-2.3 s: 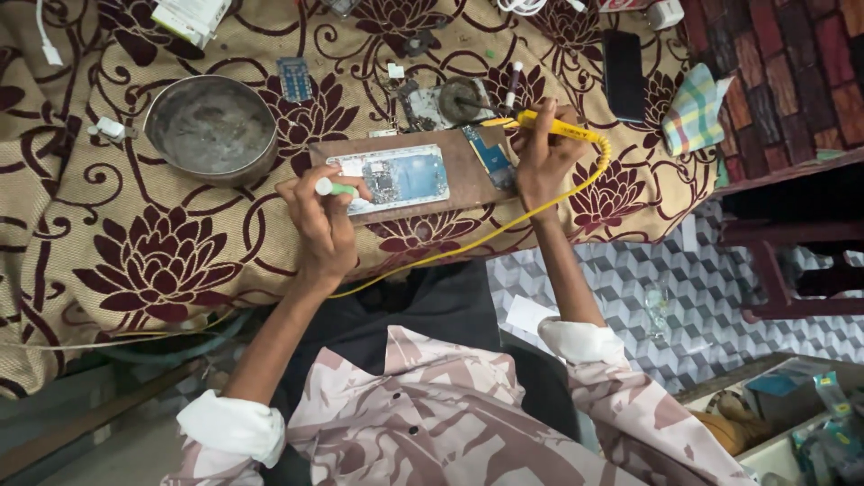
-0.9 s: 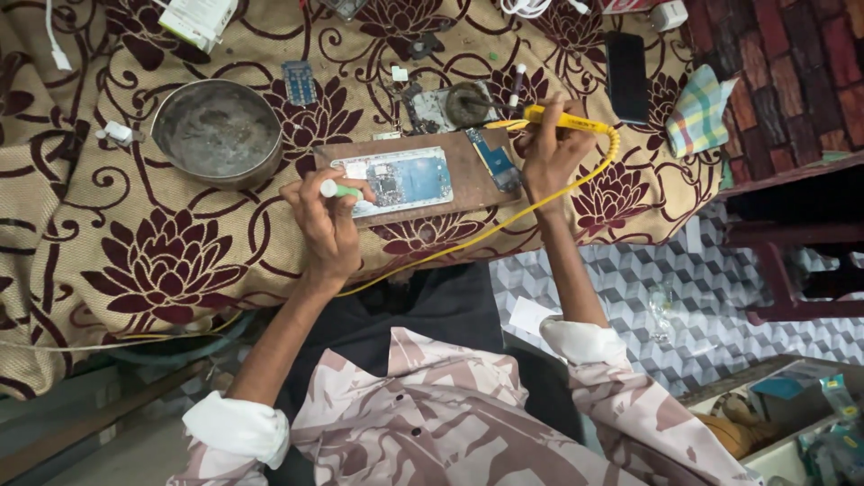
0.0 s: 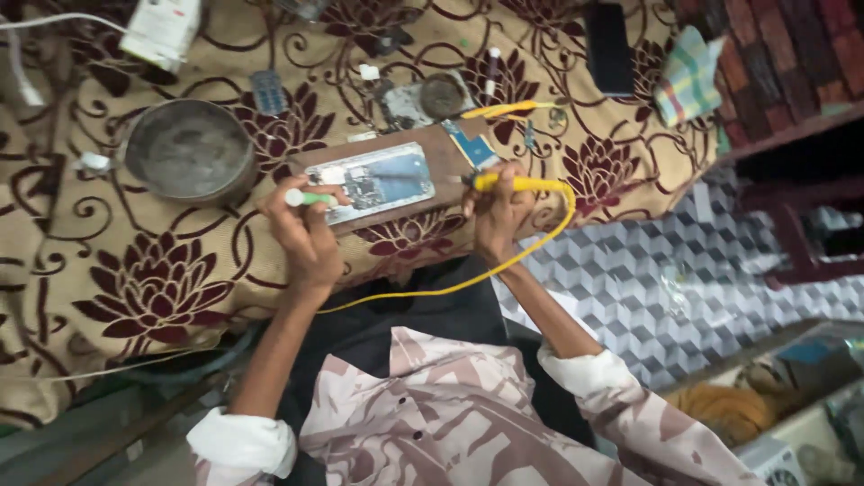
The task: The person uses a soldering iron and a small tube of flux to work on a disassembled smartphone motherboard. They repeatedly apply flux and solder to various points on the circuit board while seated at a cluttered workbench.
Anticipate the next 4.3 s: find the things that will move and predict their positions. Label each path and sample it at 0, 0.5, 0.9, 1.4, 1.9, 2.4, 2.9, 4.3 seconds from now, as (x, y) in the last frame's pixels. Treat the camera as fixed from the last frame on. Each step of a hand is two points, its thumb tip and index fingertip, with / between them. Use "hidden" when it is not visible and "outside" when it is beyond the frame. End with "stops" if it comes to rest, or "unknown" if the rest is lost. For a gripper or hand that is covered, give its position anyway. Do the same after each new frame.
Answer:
yellow soldering iron: (491, 182) (486, 193) (484, 195) (475, 203) (472, 192) (466, 193) (466, 186) (460, 186)
green and white screwdriver: (313, 198) (313, 200) (313, 200) (312, 205) (315, 190) (274, 223) stops
left hand: (321, 202)/(306, 181) (320, 208)/(307, 180) (320, 206)/(309, 178) (319, 210)/(303, 189) (306, 205)/(340, 194) (214, 405)/(206, 416) (217, 343)/(205, 338) (253, 431)/(222, 400)
right hand: (513, 171)/(491, 176) (502, 177)/(488, 186) (501, 179)/(490, 189) (488, 186)/(484, 200) (473, 174)/(477, 185) (463, 173)/(469, 188) (469, 169)/(475, 186) (462, 167)/(461, 184)

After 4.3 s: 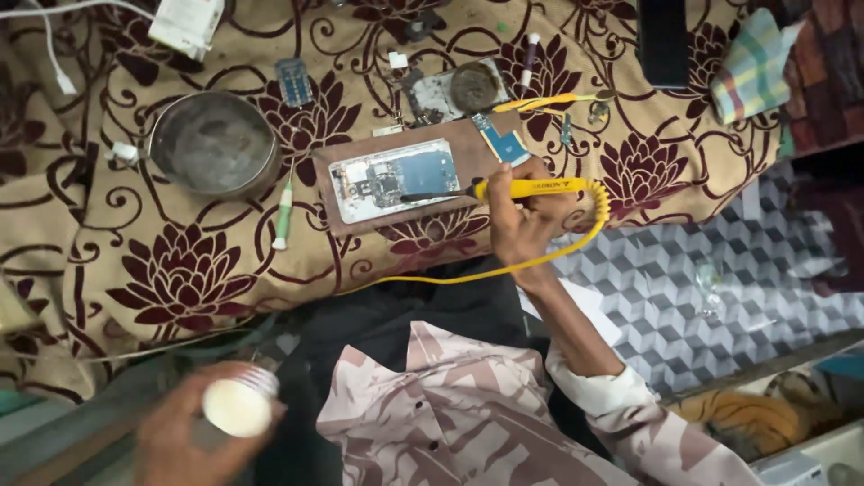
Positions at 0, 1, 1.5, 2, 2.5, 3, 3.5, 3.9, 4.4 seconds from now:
small paper cup: (240, 404) hidden hidden hidden (163, 409) hidden hidden hidden hidden
left hand: (266, 418)/(239, 383) outside outside outside (234, 408)/(221, 406) (229, 321)/(216, 325) (246, 327)/(230, 327) (274, 333)/(251, 324) (299, 239)/(270, 200)
right hand: (502, 168)/(498, 186) (509, 175)/(509, 195) (506, 177)/(506, 192) (512, 171)/(513, 188) (497, 174)/(497, 194) (494, 171)/(494, 185) (492, 181)/(492, 163) (482, 189)/(480, 179) (478, 180)/(485, 178)

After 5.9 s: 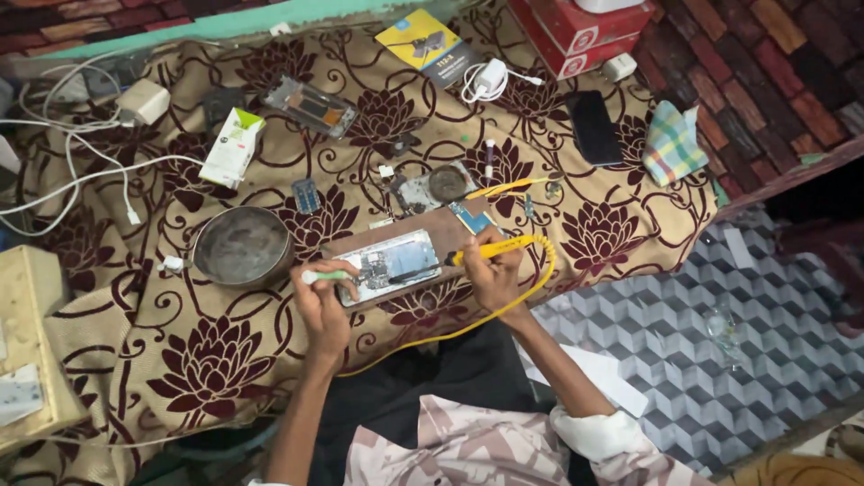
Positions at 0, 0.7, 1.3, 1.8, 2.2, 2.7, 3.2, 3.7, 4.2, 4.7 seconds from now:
yellow soldering iron: (473, 254) (487, 258) (488, 270) (484, 271) (446, 271) (448, 267) (469, 266) (530, 194) (507, 184) (503, 194)
green and white screwdriver: (331, 275) (324, 285) (320, 286) (316, 286) (312, 283) (313, 278) (315, 280) (309, 278) (313, 280) (325, 287)
right hand: (471, 244)/(471, 259) (504, 243)/(495, 255) (502, 254)/(499, 262) (495, 256)/(495, 265) (436, 262)/(450, 269) (450, 257)/(449, 257) (467, 243)/(469, 261) (537, 181)/(531, 194) (502, 173)/(503, 187) (503, 188)/(504, 182)

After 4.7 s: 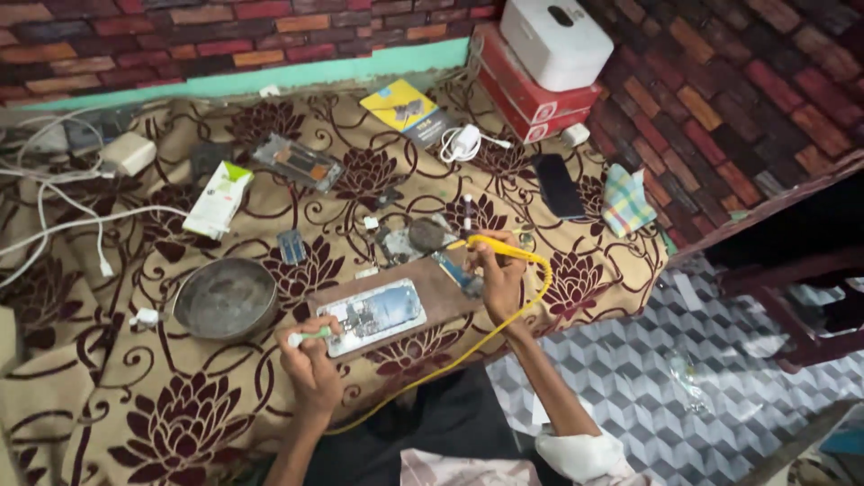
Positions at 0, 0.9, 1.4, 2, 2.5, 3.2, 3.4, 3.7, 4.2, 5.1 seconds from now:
yellow soldering iron: (482, 243) (469, 312) (464, 314) (445, 310) (429, 312) (485, 281) (498, 253) (484, 237) stops
right hand: (482, 237)/(482, 232) (479, 302)/(468, 304) (472, 304)/(466, 307) (439, 301)/(447, 310) (432, 299)/(420, 294) (488, 268)/(484, 281) (505, 241)/(500, 254) (485, 230)/(480, 237) (486, 222)/(484, 229) (492, 228)/(487, 238)

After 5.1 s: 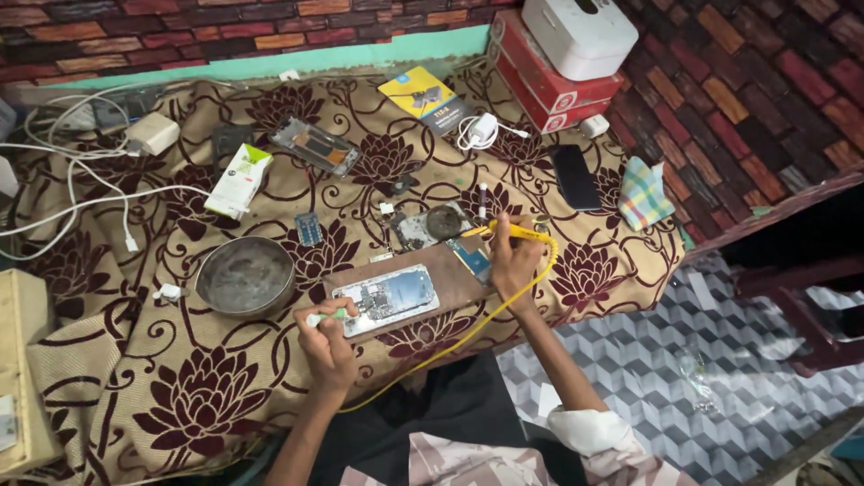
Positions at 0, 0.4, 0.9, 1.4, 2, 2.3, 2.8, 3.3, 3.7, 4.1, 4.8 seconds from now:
yellow soldering iron: (502, 227) (491, 230) (483, 282) (472, 306) (469, 309) (465, 313) (427, 308) (423, 293) (413, 292) (418, 276) (442, 284)
left hand: (329, 312)/(329, 309) (324, 312)/(323, 309) (316, 316)/(321, 314) (312, 316)/(317, 314) (315, 319)/(319, 316) stops
right hand: (505, 217)/(498, 229) (492, 220)/(488, 230) (498, 271)/(479, 275) (483, 297)/(471, 297) (481, 300)/(471, 304) (469, 303)/(465, 306) (422, 299)/(416, 301) (419, 300)/(410, 289) (419, 297)/(404, 281) (402, 272)/(414, 276) (439, 272)/(442, 289)

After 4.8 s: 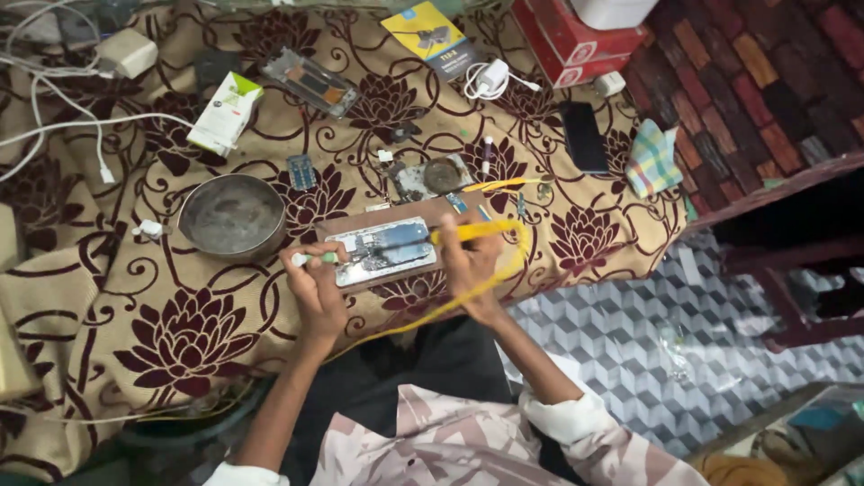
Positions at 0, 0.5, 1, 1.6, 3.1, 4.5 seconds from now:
yellow soldering iron: (450, 234) (480, 248) (472, 257) (464, 260) (501, 182) (498, 173)
right hand: (447, 221)/(449, 240) (501, 232)/(480, 241) (488, 241)/(483, 250) (473, 245)/(468, 254) (505, 168)/(497, 183) (498, 161)/(491, 176)

